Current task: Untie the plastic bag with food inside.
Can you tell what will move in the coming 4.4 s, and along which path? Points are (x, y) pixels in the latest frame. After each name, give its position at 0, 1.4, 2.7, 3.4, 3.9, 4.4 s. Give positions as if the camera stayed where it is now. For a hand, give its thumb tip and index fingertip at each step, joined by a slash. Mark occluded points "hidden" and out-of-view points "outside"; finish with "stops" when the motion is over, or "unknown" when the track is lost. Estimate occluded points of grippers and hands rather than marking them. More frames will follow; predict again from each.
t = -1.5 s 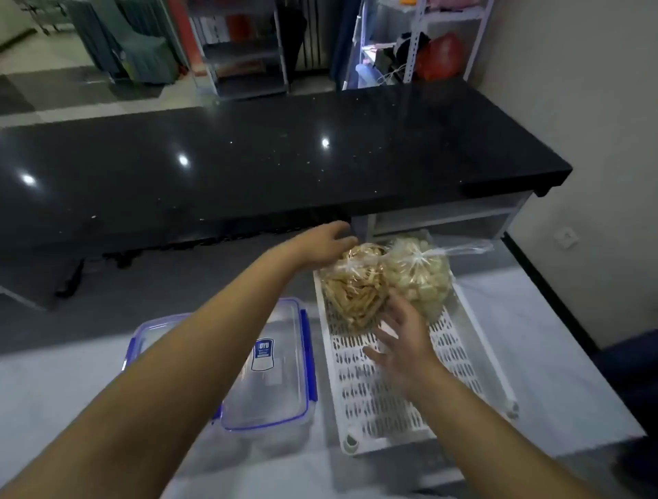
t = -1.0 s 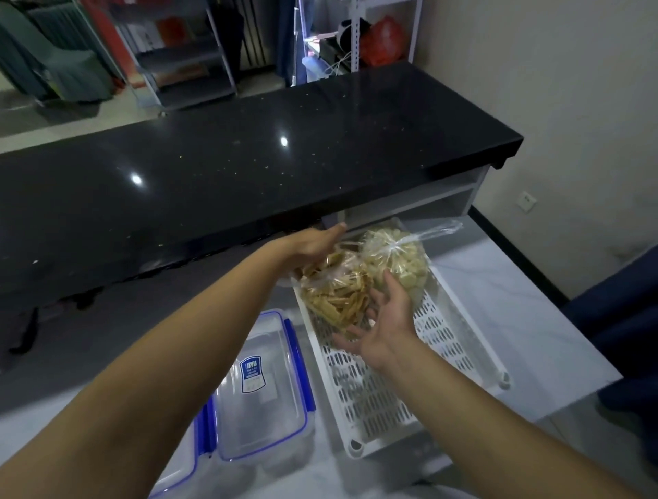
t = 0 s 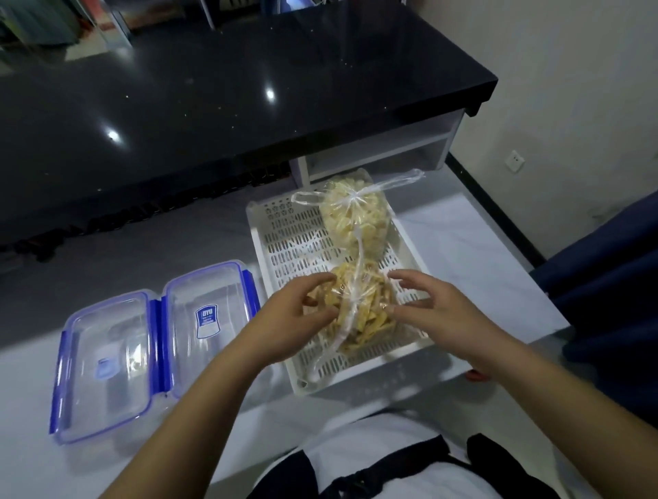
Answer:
clear plastic bag of yellow food sticks: (357, 307) (350, 314) (342, 312) (381, 314) (375, 310) (375, 310)
left hand: (337, 307)/(339, 273) (298, 304)/(300, 303) (258, 267)/(259, 262) (314, 343)/(310, 281) (279, 293)/(276, 235) (314, 259)/(314, 204)
right hand: (383, 304)/(382, 272) (401, 292)/(400, 293) (427, 243)/(422, 244) (436, 259)/(430, 251) (439, 247)/(427, 205) (414, 218)/(413, 204)

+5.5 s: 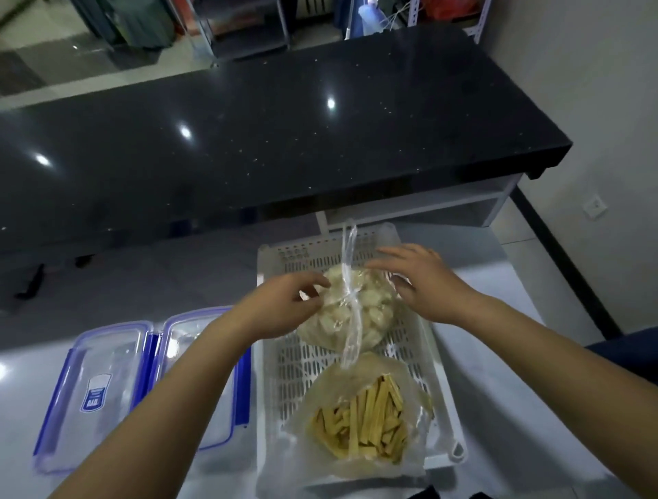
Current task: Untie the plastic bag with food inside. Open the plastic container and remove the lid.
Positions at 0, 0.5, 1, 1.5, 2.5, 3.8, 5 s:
clear plastic bag of pale food chunks: (352, 307) (350, 311) (346, 296) (346, 298) (337, 290) (347, 277) (331, 282)
left hand: (321, 296)/(332, 282) (344, 297)/(341, 292) (292, 283)/(292, 283) (334, 272)/(338, 253) (252, 231)/(257, 247) (288, 277)/(271, 214) outside
right hand: (393, 279)/(362, 260) (355, 294)/(354, 292) (393, 272)/(392, 270) (345, 276)/(347, 269) (401, 204)/(376, 207) (404, 244)/(407, 194) outside

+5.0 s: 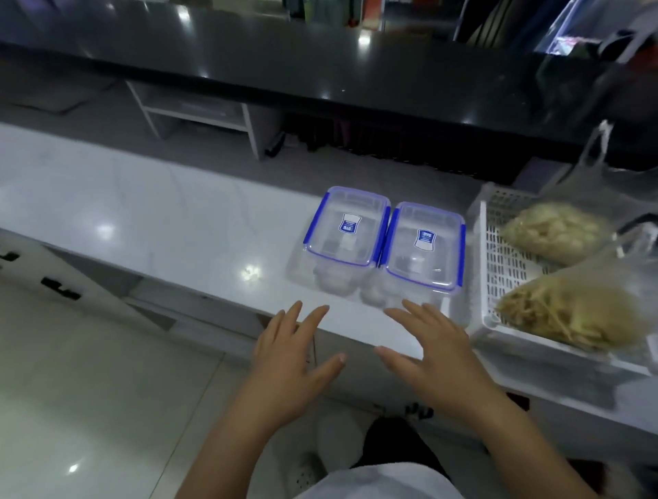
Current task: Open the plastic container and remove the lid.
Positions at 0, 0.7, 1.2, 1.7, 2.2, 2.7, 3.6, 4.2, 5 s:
clear container with blue latches: (344, 242) (344, 242) (346, 235) (288, 228) (284, 225) (286, 225) (284, 223) (296, 220) (296, 220)
clear blue-rimmed lid: (349, 225) (349, 225) (349, 226) (293, 219) (289, 218) (293, 224) (293, 221) (283, 197) (201, 221)
left hand: (344, 353)/(327, 299) (320, 223)/(310, 200) (321, 223)/(322, 210) (266, 217)/(274, 203) (257, 201)/(260, 190) (268, 221)/(276, 195) (269, 215)/(277, 195) (259, 196)/(261, 172) (184, 229)/(184, 204)
right hand: (377, 347)/(383, 304) (338, 261)/(354, 226) (334, 261)/(350, 228) (276, 255)/(293, 222) (311, 219)/(332, 205) (319, 234)/(327, 233) (324, 205)/(334, 205) (312, 179)/(319, 176) (193, 235)/(209, 208)

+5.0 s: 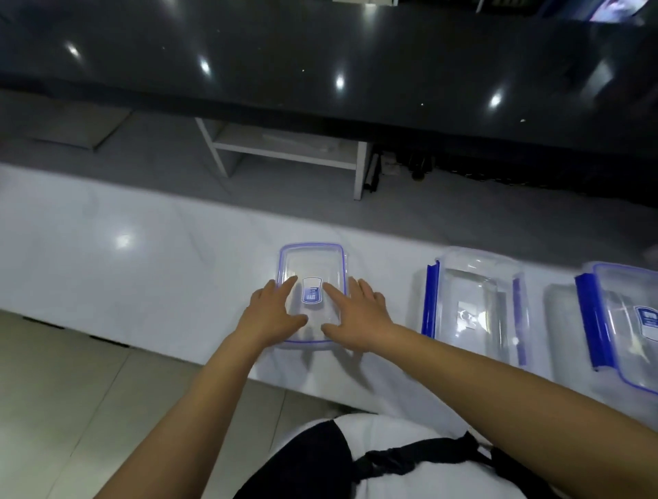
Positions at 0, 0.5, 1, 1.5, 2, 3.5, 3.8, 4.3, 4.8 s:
clear container with blue latches: (477, 311) (477, 311) (477, 311) (492, 318) (426, 280) (414, 274) stops
clear container with blue latches: (627, 334) (627, 334) (627, 334) (631, 338) (577, 341) (556, 355) (549, 344) stops
clear blue-rimmed lid: (637, 324) (637, 324) (637, 324) (642, 329) (592, 332) (578, 347) (615, 355) (634, 351) (517, 320)
left hand: (306, 315)/(292, 275) (380, 314)/(379, 260) (576, 388)/(593, 326) (548, 354)/(534, 287) (480, 302)/(447, 251) (506, 348)/(506, 326) (564, 321)/(555, 314) (604, 312)/(568, 302) (499, 308)/(464, 281)
right hand: (322, 323)/(326, 279) (423, 330)/(442, 284) (637, 399)/outside (626, 357)/(639, 311) (573, 361)/(581, 312) (644, 379)/(629, 353) outside outside (536, 332)/(524, 291)

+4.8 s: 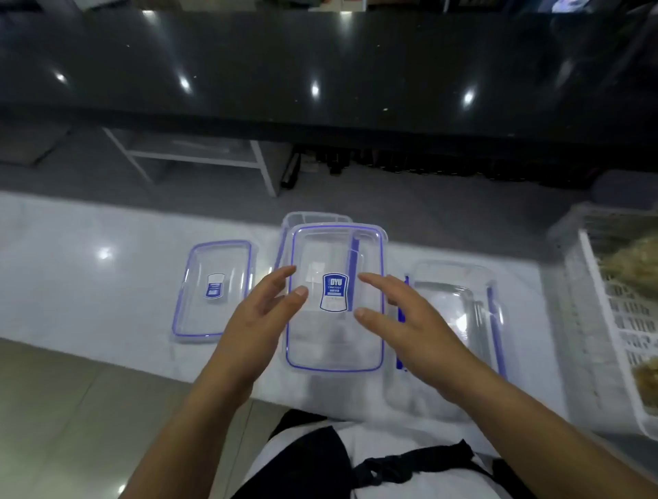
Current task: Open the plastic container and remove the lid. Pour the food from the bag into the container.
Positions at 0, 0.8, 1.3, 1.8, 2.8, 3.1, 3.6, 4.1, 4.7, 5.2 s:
clear plastic bag of yellow food sticks: (648, 381) (648, 381) (648, 381) (648, 381) (648, 381) (648, 381) outside outside outside (603, 306)
clear blue-rimmed lid: (335, 295) (133, 290) (145, 294) stops
left hand: (304, 283)/(296, 261) (93, 266)/(104, 270) (134, 295)/(120, 265) (309, 304)/(318, 250) outside outside outside outside unknown
right hand: (353, 306)/(356, 268) (119, 288)/(136, 249) (141, 321)/(150, 281) (367, 337)/(406, 302) outside outside outside outside outside unknown

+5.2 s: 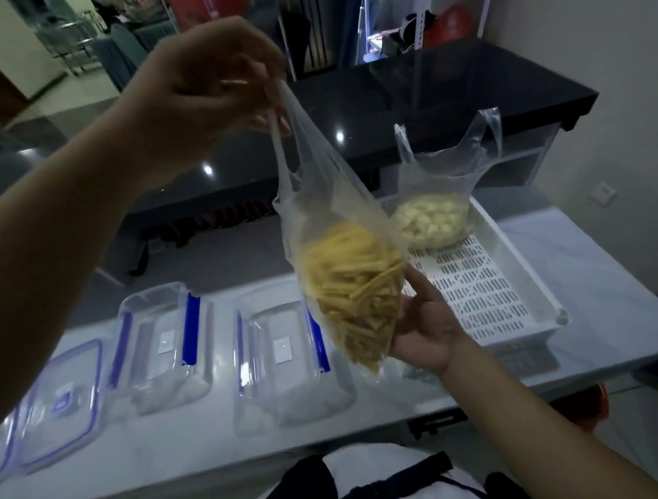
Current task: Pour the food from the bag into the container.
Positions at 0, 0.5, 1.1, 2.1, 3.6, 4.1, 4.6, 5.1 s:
clear plastic bag of yellow food sticks: (364, 277) (301, 301) (321, 329) (351, 342) (328, 325) (321, 326) (314, 323) (295, 312)

